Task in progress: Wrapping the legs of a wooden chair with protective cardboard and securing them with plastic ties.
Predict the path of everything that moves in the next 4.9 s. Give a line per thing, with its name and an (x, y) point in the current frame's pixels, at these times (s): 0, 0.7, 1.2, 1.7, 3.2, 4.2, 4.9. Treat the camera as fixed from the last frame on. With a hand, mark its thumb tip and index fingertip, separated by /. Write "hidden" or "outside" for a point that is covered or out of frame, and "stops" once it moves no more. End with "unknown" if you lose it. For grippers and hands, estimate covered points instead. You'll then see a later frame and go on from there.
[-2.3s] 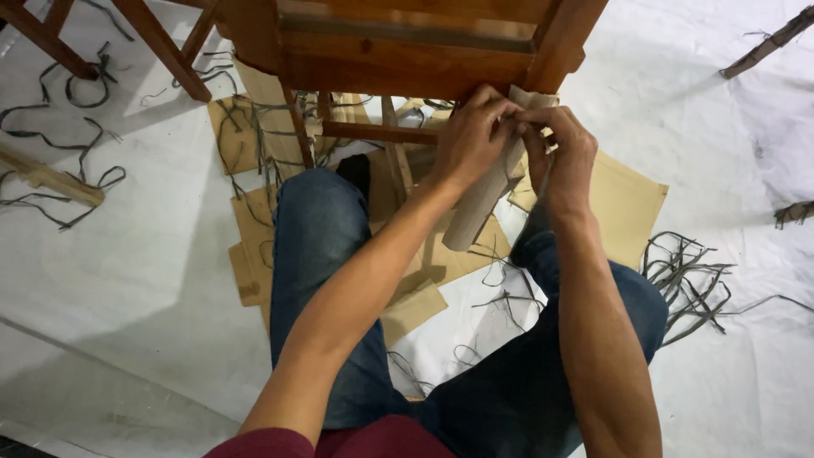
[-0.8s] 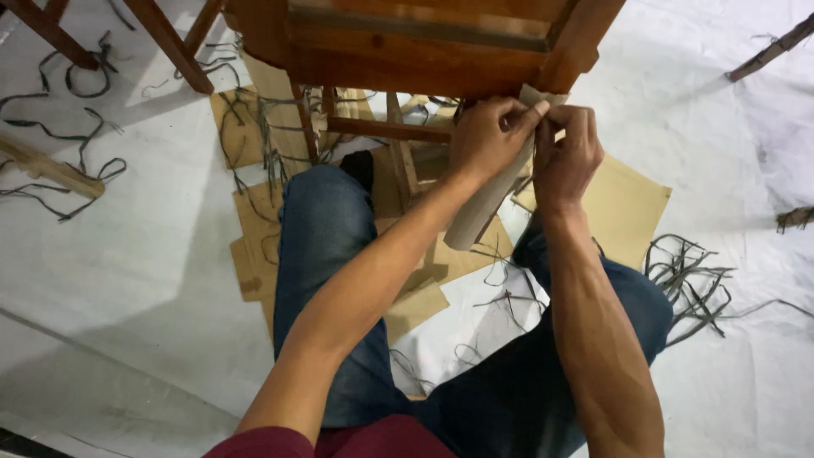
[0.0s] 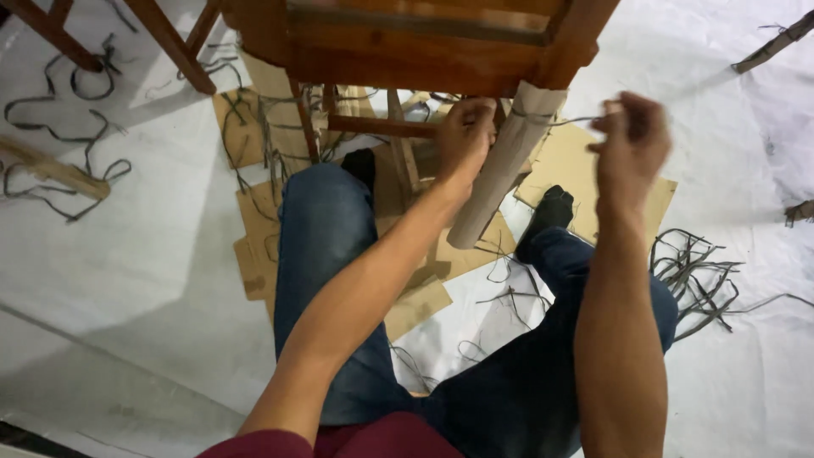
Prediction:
dark plastic tie: (533, 118) (549, 101) stops
dark plastic tie: hidden hidden (561, 313) (551, 311) (529, 263) (529, 133) (530, 129)
left hand: (493, 104)/(493, 106) (448, 302)/(442, 295) (440, 346)/(438, 343) (458, 331)/(453, 331) (484, 279)/(498, 285) (498, 128)/(500, 113) (496, 123)/(495, 113)
right hand: (613, 105)/(621, 98) (616, 191)/(607, 187) (562, 350)/(564, 346) (537, 351)/(545, 342) (503, 351)/(493, 324) (555, 136)/(548, 129) (582, 144)/(580, 145)

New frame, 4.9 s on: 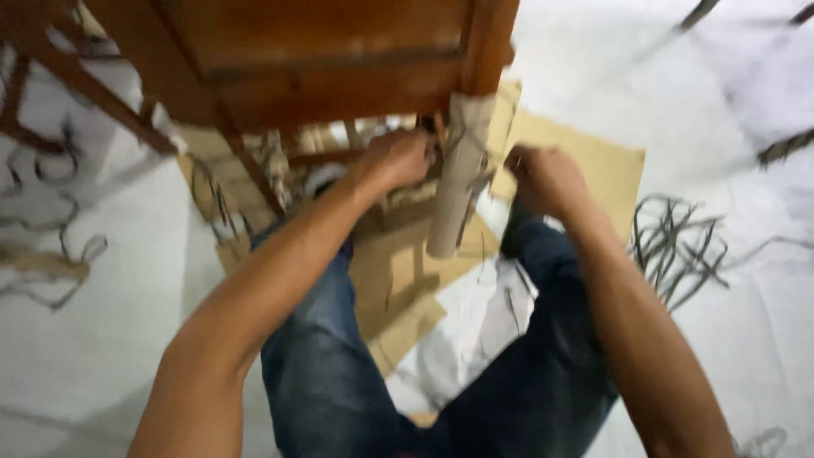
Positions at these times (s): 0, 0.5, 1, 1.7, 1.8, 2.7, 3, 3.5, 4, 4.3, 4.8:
dark plastic tie: (468, 155) (458, 171) (459, 168) (462, 167) (464, 167) (460, 163) (463, 158) stops
left hand: (432, 156)/(432, 146) (443, 181)/(445, 179) (454, 193)/(452, 191) (453, 168)/(458, 166) (454, 170)/(456, 165) (432, 167)/(436, 169) (418, 151)/(414, 149) (457, 160)/(456, 152) (454, 150)/(447, 149) (451, 150)/(446, 157) (449, 149)/(446, 157)
right hand: (513, 166)/(513, 166) (470, 173)/(475, 170) (465, 173)/(459, 162) (463, 176)/(464, 170) (465, 178)/(465, 170) (474, 163)/(479, 163) (487, 162)/(491, 166) (473, 151)/(475, 149) (458, 186)/(487, 158) (438, 201)/(475, 178) (461, 203)/(471, 203)

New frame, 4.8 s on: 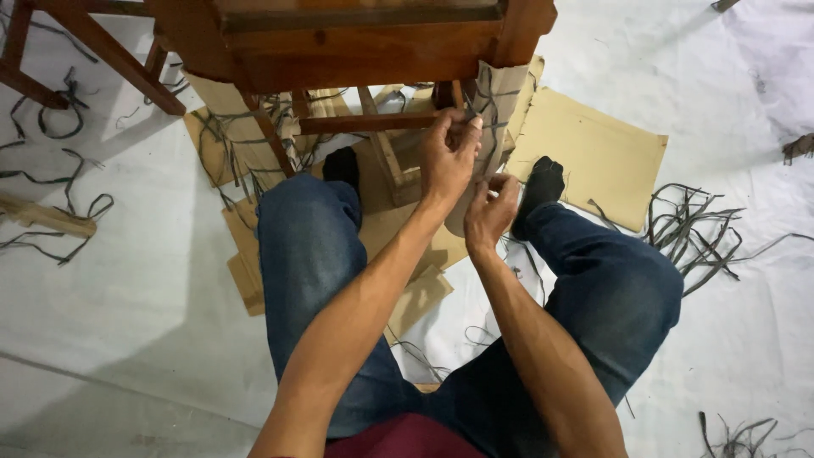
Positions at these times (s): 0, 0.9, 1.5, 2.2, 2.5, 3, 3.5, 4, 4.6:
left hand: (480, 119)/(475, 127) (480, 122)/(476, 127) (479, 120)/(476, 127) (445, 111)/(448, 119) (484, 134)/(482, 129) (464, 102)/(472, 102) (481, 128)/(480, 118) (486, 124)/(479, 121) (492, 121)/(483, 124)
right hand: (482, 178)/(492, 179) (493, 150)/(505, 138) (485, 134)/(490, 129) (502, 125)/(503, 130) (496, 126)/(497, 127) (488, 126)/(489, 126) (485, 129)/(483, 121) (495, 129)/(500, 126) (496, 131)/(498, 131)

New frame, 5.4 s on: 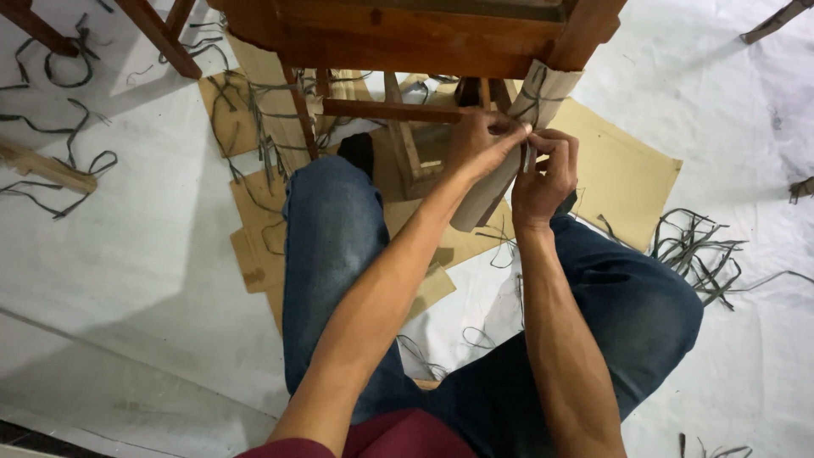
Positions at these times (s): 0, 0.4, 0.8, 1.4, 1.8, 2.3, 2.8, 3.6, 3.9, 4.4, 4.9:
dark plastic tie: (529, 132) (528, 133) (527, 132) (548, 115) stops
left hand: (530, 129)/(519, 131) (528, 125)/(525, 130) (515, 120)/(515, 125) (494, 135)/(491, 130) (509, 172)/(500, 150) (513, 158)/(504, 140) (517, 154)/(498, 146) (485, 192)/(453, 159) (446, 209)/(420, 176) (442, 218)/(426, 195) (451, 220)/(427, 196)
right hand: (528, 139)/(531, 141) (529, 139)/(531, 139) (539, 138)/(539, 143) (672, 142)/(695, 126) (762, 162)/(760, 155) (762, 159)/(758, 155) (735, 155)/(729, 150) (658, 196)/(656, 189) (683, 288)/(677, 278) (557, 295)/(572, 295) (557, 305)/(553, 307)

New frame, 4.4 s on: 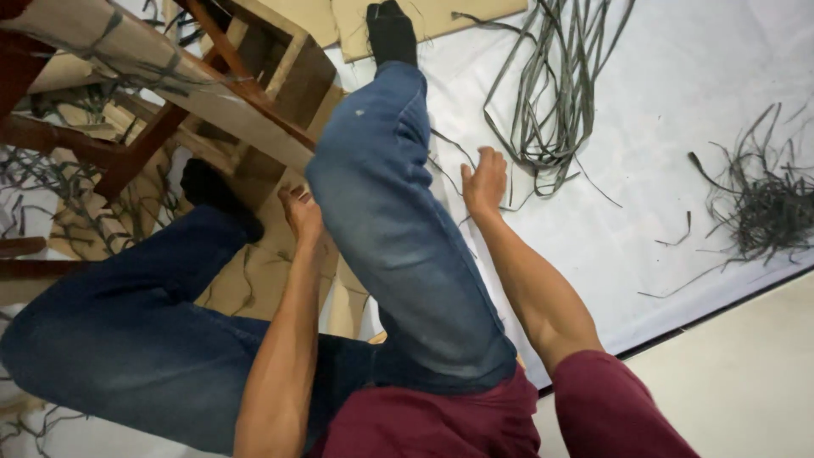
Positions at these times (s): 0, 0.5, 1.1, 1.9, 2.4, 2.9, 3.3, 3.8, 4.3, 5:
dark plastic tie: (454, 145) (469, 142) (307, 182) (283, 85) (296, 1) (282, 40) (304, 70) (260, 97) (247, 104) (233, 95)
left hand: (320, 189)/(291, 183) (321, 189)/(286, 186) (206, 180)/(257, 142) (284, 132)/(297, 135) (234, 98)/(222, 85) (255, 54)/(254, 46) (238, 105)/(239, 115) (231, 119)/(221, 112) (263, 131)/(265, 137) (228, 120)/(246, 123)
right hand: (466, 166)/(479, 154) (488, 164)/(488, 168) (307, 169)/(311, 160) (259, 23)/(261, 41) outside (278, 31)/(262, 27) (298, 65)/(312, 66) (277, 93)/(287, 90) (228, 109)/(229, 105) (233, 101)/(214, 99)

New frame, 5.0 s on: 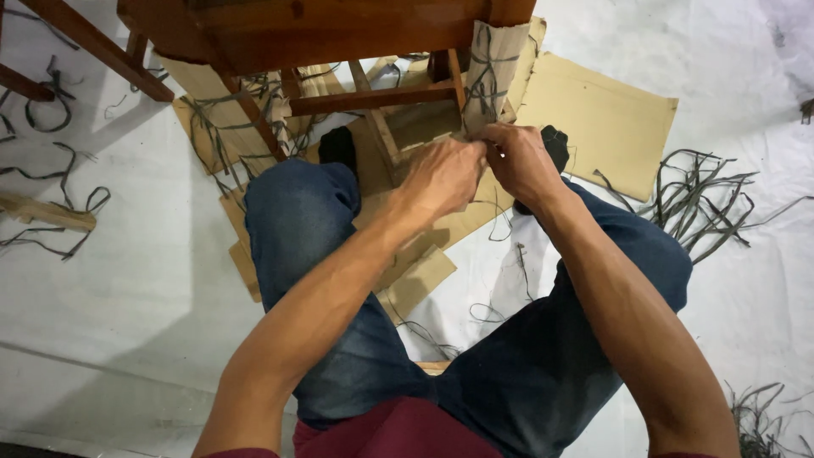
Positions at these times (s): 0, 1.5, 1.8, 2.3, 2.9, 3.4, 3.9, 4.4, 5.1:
dark plastic tie: (485, 142) (479, 130) (481, 125) (481, 132) (483, 133) (471, 123) (472, 123) (470, 122) (471, 132)
left hand: (473, 156)/(475, 164) (464, 135)/(475, 119) (474, 125)/(468, 130) (478, 127)/(479, 137) (442, 115)/(447, 126) (449, 121)/(454, 127) (465, 131)/(463, 135) (464, 123)/(463, 119) (455, 150)/(457, 144)
right hand: (487, 148)/(475, 137) (483, 138)/(481, 133) (490, 133)/(491, 127) (482, 136)/(489, 132) (501, 135)/(507, 139) (487, 115)/(493, 117) (476, 121)/(476, 118) (472, 129)/(474, 125) (480, 126)/(481, 126)

